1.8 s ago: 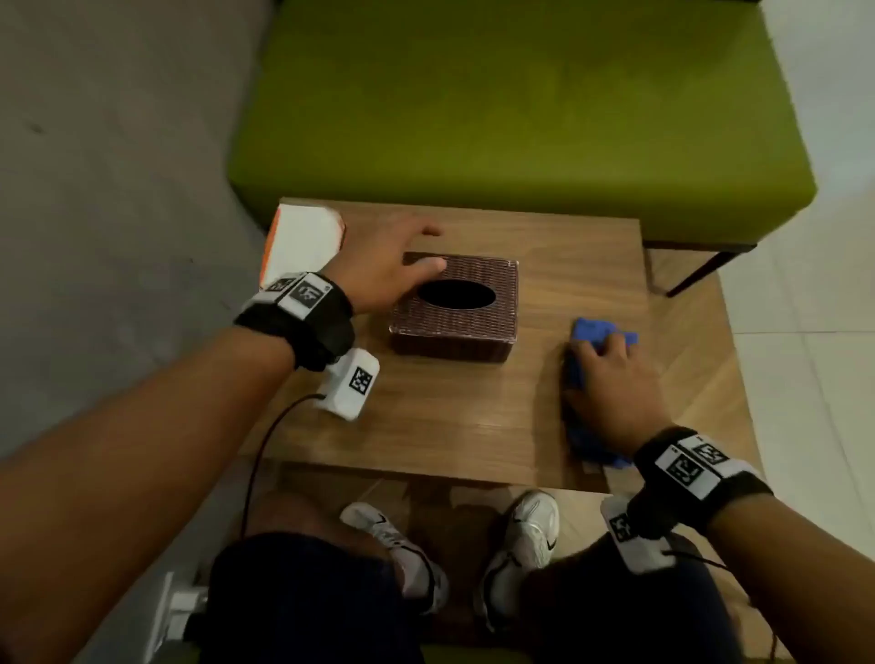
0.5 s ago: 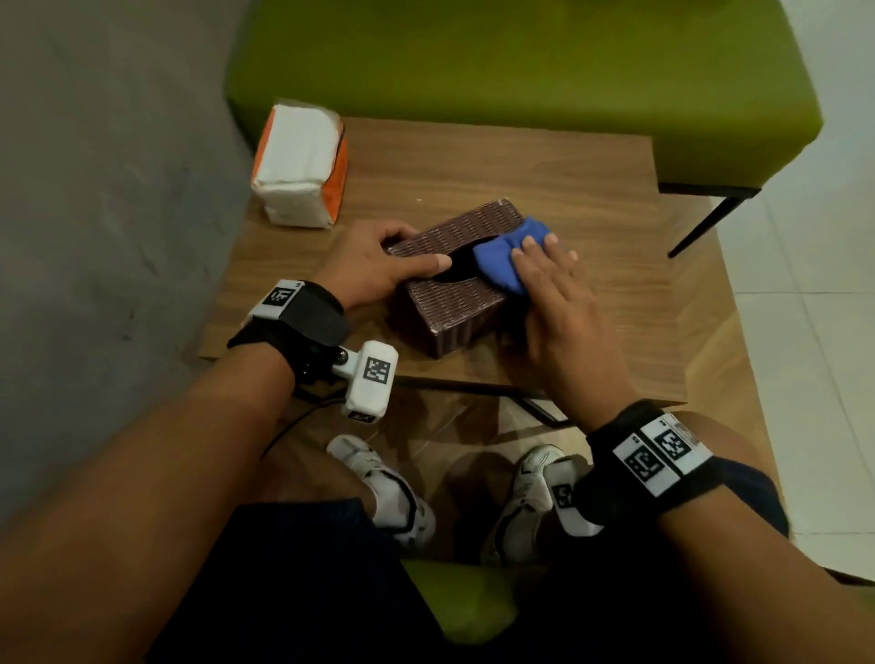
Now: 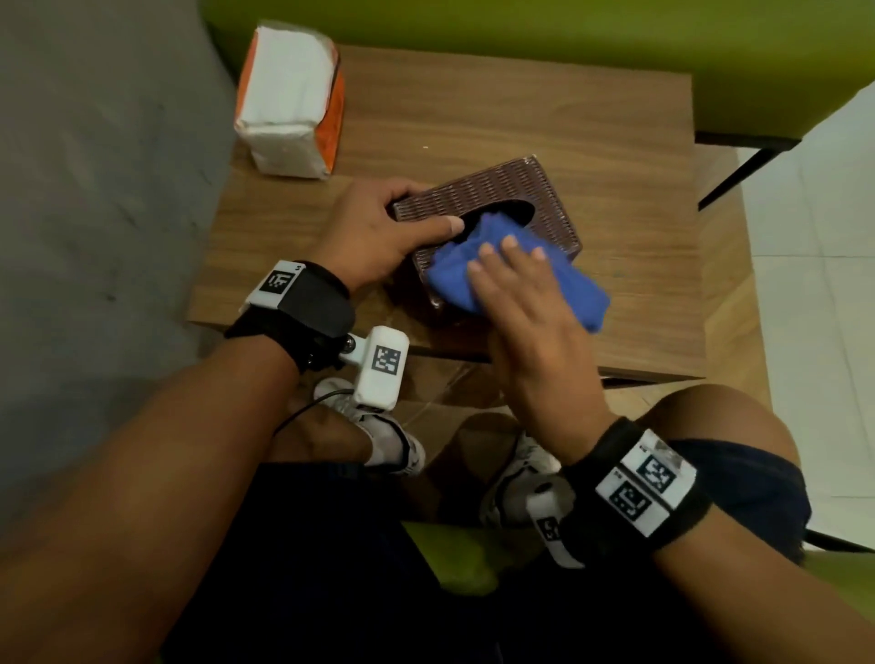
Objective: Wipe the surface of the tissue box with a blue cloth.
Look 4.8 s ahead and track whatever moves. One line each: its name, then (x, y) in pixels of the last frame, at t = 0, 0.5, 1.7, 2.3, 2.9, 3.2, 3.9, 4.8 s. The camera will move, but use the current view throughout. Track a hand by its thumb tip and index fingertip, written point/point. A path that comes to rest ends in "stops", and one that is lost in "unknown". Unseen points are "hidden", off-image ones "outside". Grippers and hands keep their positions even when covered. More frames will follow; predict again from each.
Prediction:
brown woven tissue box: (484, 230) (490, 222) (489, 210) (492, 204) (493, 213) (485, 200) (484, 231) (489, 219)
blue cloth: (509, 268) (478, 267) (509, 259) (513, 263) (539, 270) (512, 269) (545, 254) (531, 237)
left hand: (453, 224)/(441, 204) (455, 227)/(447, 205) (479, 211)/(452, 210) (484, 212)/(448, 171) (494, 215)/(449, 171) (481, 214)/(432, 183) (467, 202)/(434, 180) (474, 211)/(451, 198)
right hand: (500, 311)/(482, 261) (511, 299)/(490, 257) (517, 317)/(501, 268) (504, 317)/(483, 265) (565, 309)/(542, 260) (519, 305)/(491, 266) (552, 308)/(538, 253) (539, 267)/(531, 233)

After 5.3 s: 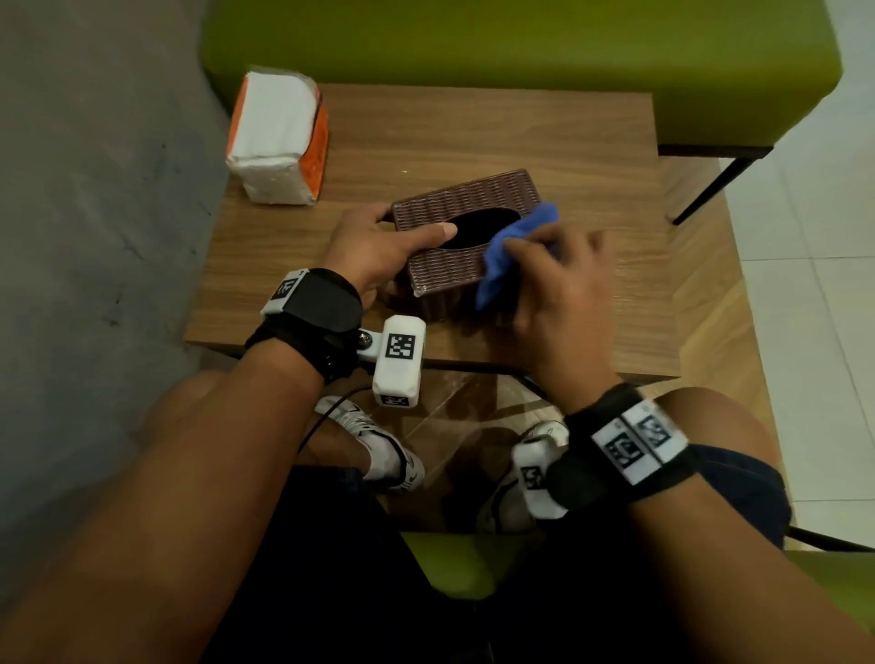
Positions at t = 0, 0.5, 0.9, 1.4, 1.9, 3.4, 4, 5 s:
blue cloth: (511, 251) (441, 272) (528, 233) (500, 284) (522, 287) (505, 274) (517, 275) (481, 228)
left hand: (451, 227)/(432, 221) (453, 228)/(437, 225) (443, 231)/(402, 246) (461, 224)/(440, 220) (464, 229)/(431, 195) (472, 232)/(428, 202) (472, 330)/(413, 165) (471, 325)/(407, 179)
right hand: (533, 270)/(515, 246) (444, 307)/(432, 285) (538, 241)/(526, 223) (519, 298)/(496, 285) (554, 281)/(540, 255) (524, 280)/(512, 263) (538, 270)/(513, 258) (492, 231)/(476, 236)

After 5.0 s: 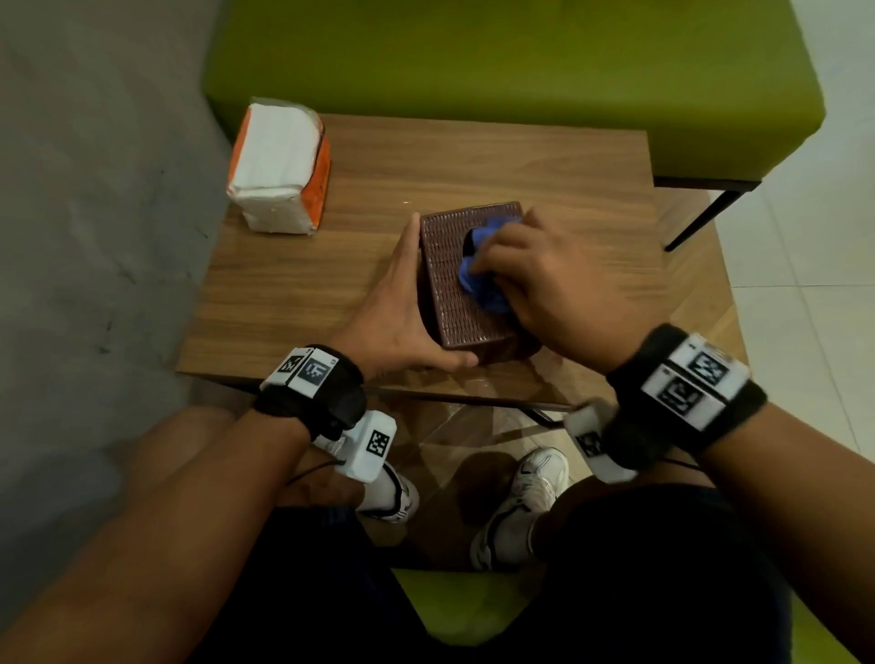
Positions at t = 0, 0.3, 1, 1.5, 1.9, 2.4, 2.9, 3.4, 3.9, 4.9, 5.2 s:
brown woven tissue box: (472, 278) (477, 285) (479, 255) (493, 255) (496, 254) (482, 271) (492, 268) (494, 269) (496, 269) (518, 267) (533, 264)
blue cloth: (484, 266) (501, 251) (484, 280) (490, 274) (495, 282) (499, 233) (460, 233) (545, 260) (566, 259) (436, 302) (441, 295)
left hand: (472, 361)/(409, 214) (470, 361)/(411, 216) (500, 343)/(410, 228) (479, 347)/(420, 243) (489, 345)/(424, 245) (483, 342)/(431, 251) (484, 345)/(430, 252) (483, 348)/(431, 251) (485, 352)/(433, 254) (461, 334)/(434, 270) (439, 320)/(440, 259)
right hand: (495, 270)/(478, 273) (518, 253)/(509, 241) (502, 287)/(499, 270) (487, 312)/(491, 291) (517, 298)/(504, 291) (512, 215)/(498, 211) (467, 238)/(456, 234) (560, 253)/(552, 248) (582, 274)/(571, 262) (456, 289)/(450, 282) (461, 260)/(450, 254)

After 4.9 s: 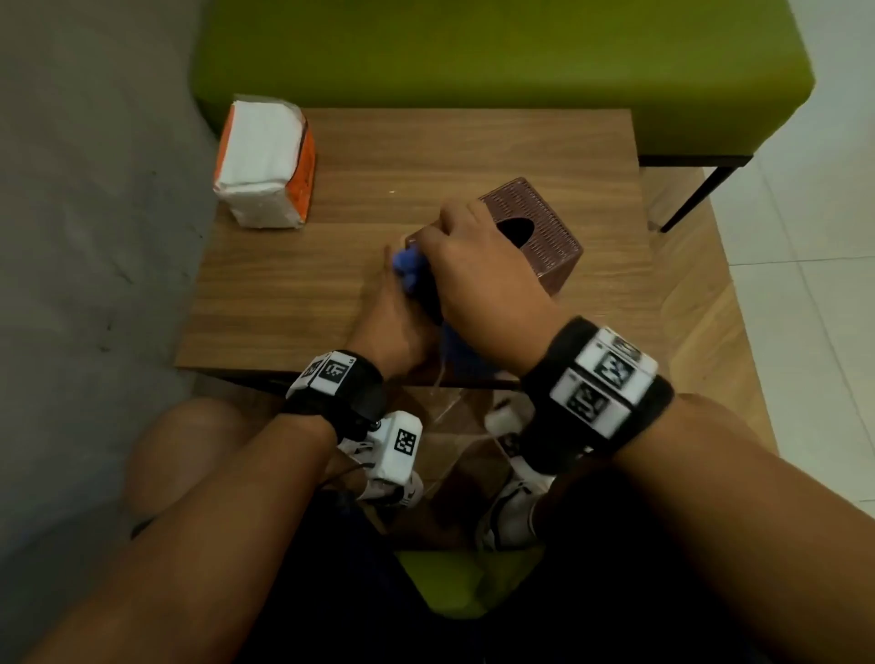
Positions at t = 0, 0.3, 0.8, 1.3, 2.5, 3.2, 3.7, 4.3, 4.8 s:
brown woven tissue box: (503, 249) (518, 244) (486, 258) (491, 255) (482, 232) (487, 225) (475, 239) (485, 235) (492, 229)
blue cloth: (421, 285) (427, 279) (537, 291) (557, 257) (546, 208) (461, 242) (534, 198) (563, 238) (457, 291)
left hand: (450, 317)/(422, 256) (428, 305)/(425, 244) (479, 339)/(425, 244) (482, 333)/(428, 243) (457, 246)/(430, 216) (448, 316)/(414, 222) (452, 317)/(418, 223) (455, 315)/(418, 223) (451, 304)/(419, 222)
right hand: (439, 271)/(434, 264) (444, 243)/(433, 237) (557, 261)/(550, 256) (581, 239)/(569, 233) (556, 189)/(555, 169) (482, 255)/(472, 244) (550, 210)/(540, 197) (583, 252)/(572, 231) (473, 304)/(468, 286)

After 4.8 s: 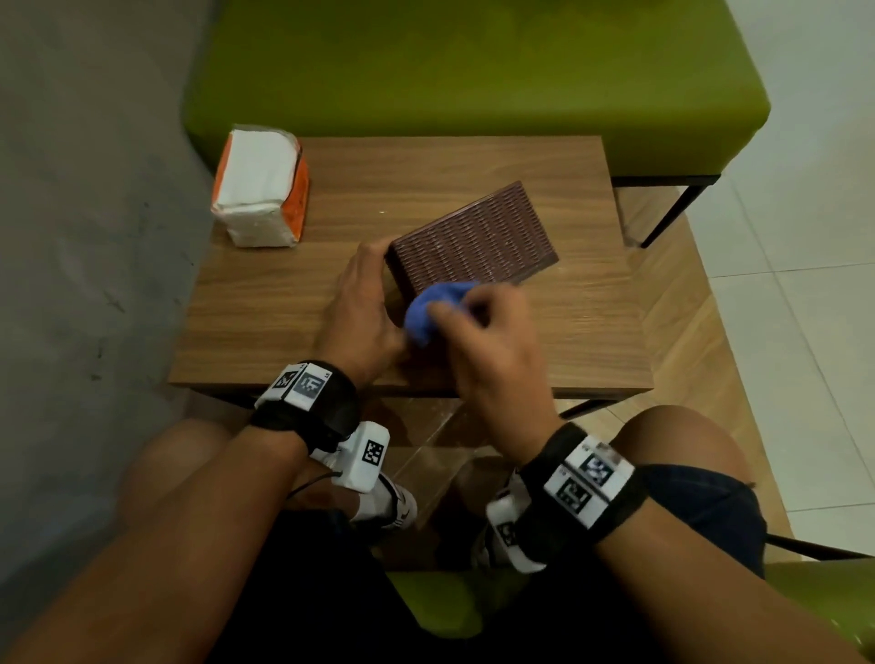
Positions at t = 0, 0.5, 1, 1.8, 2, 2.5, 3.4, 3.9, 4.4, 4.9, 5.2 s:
brown woven tissue box: (470, 251) (474, 251) (461, 251) (446, 259) (491, 240) (466, 256) (466, 272) (465, 249) (455, 251) (458, 253) (460, 257)
blue cloth: (437, 311) (432, 321) (455, 289) (468, 253) (405, 259) (546, 233) (490, 193) (572, 205) (539, 251) (523, 275) (527, 280)
left hand: (434, 323)/(401, 246) (435, 322)/(402, 247) (438, 331)/(400, 251) (436, 331)/(400, 255) (436, 320)/(413, 260) (448, 343)/(400, 240) (476, 311)/(434, 230) (438, 334)/(405, 233) (439, 330)/(402, 231) (449, 324)/(414, 231) (448, 326)/(418, 228)
right hand: (453, 322)/(448, 305) (445, 323)/(440, 312) (471, 263)/(464, 250) (486, 226)/(478, 220) (414, 269)/(409, 267) (556, 199)/(541, 184) (520, 198)/(500, 184) (610, 155)/(596, 139) (556, 235)/(544, 198) (546, 292)/(537, 255) (547, 301)/(542, 264)

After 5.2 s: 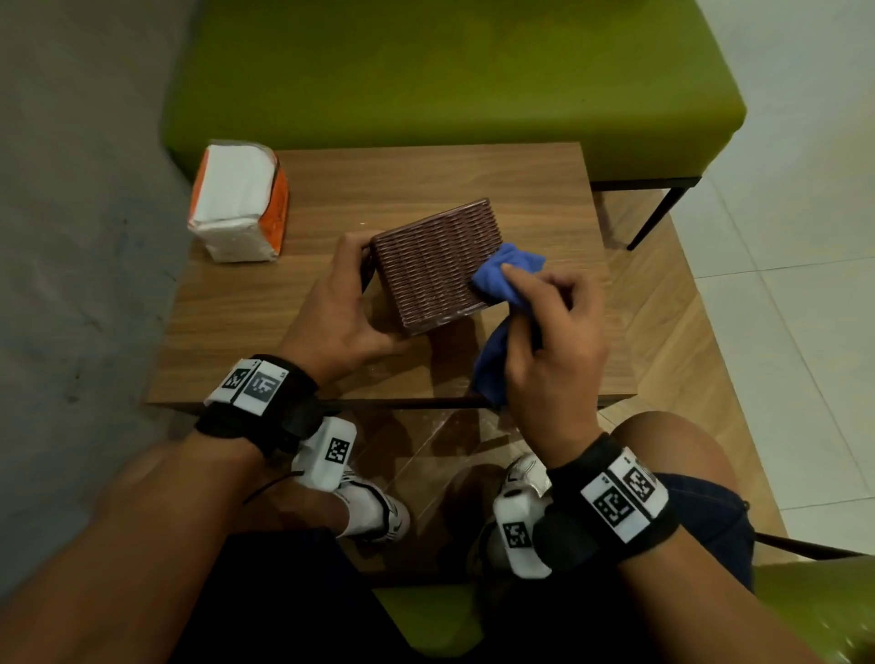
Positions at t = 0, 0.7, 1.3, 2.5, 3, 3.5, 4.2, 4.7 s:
brown woven tissue box: (436, 268) (444, 270) (459, 267) (470, 263) (469, 255) (440, 261) (432, 248) (402, 248)
blue cloth: (503, 290) (501, 279) (454, 306) (406, 276) (406, 275) (495, 258) (481, 258) (409, 318)
left hand: (425, 338)/(393, 241) (434, 336)/(405, 242) (435, 331)/(415, 248) (418, 320)/(405, 254) (423, 315)/(417, 248) (435, 336)/(398, 247) (441, 329)/(387, 236) (365, 320)/(340, 222)
right hand: (524, 311)/(517, 273) (516, 305)/(510, 275) (462, 332)/(453, 301) (437, 325)/(411, 277) (439, 321)/(415, 281) (525, 304)/(500, 256) (507, 306)/(480, 258) (456, 333)/(412, 304)

